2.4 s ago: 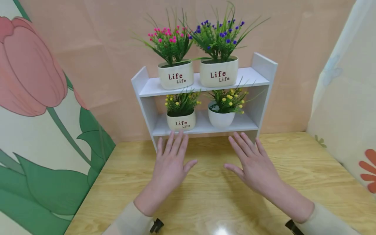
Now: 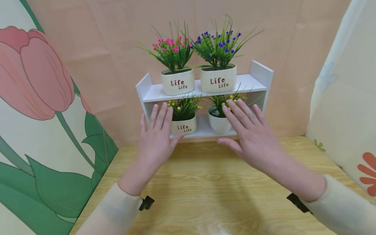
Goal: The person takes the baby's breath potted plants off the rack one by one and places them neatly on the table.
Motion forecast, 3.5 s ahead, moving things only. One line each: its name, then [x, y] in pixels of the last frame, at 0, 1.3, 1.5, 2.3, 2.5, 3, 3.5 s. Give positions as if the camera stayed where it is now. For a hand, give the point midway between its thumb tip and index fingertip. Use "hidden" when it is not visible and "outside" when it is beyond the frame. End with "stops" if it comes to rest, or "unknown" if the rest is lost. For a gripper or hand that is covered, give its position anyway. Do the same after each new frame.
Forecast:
left hand: [184, 120] [173, 102] stops
right hand: [229, 123] [237, 72] [236, 69] [225, 70] [223, 71] [225, 70] [227, 69]

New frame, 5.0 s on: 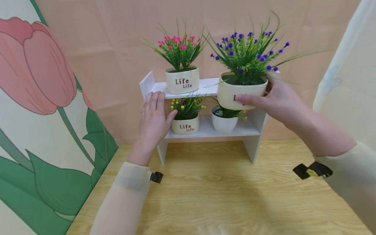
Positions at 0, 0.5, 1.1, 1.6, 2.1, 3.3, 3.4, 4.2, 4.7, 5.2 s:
purple-flowered plant in cream pot: [244, 76] [253, 93] [260, 117] [266, 134] [275, 157] [284, 166] stops
right hand: [249, 86] [260, 103] [263, 128] [273, 138] [277, 162] [290, 169] [291, 169] [295, 168] [301, 169] [310, 163]

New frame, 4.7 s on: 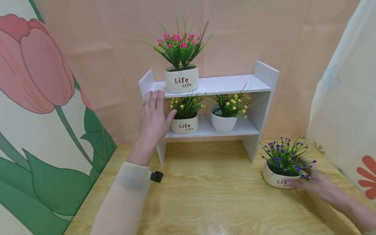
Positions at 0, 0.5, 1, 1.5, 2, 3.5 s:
right hand: [300, 169] [309, 163] [315, 155] [312, 135] [279, 106] unknown

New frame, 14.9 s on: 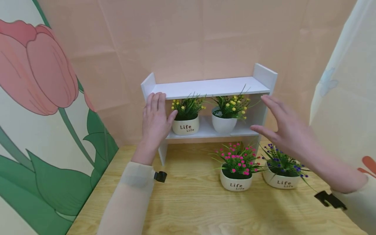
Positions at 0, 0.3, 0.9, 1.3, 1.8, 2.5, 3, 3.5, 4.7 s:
right hand: [264, 113] [261, 102] [253, 95] [251, 96] [251, 96] [254, 95] [254, 97] [255, 100] [256, 101]

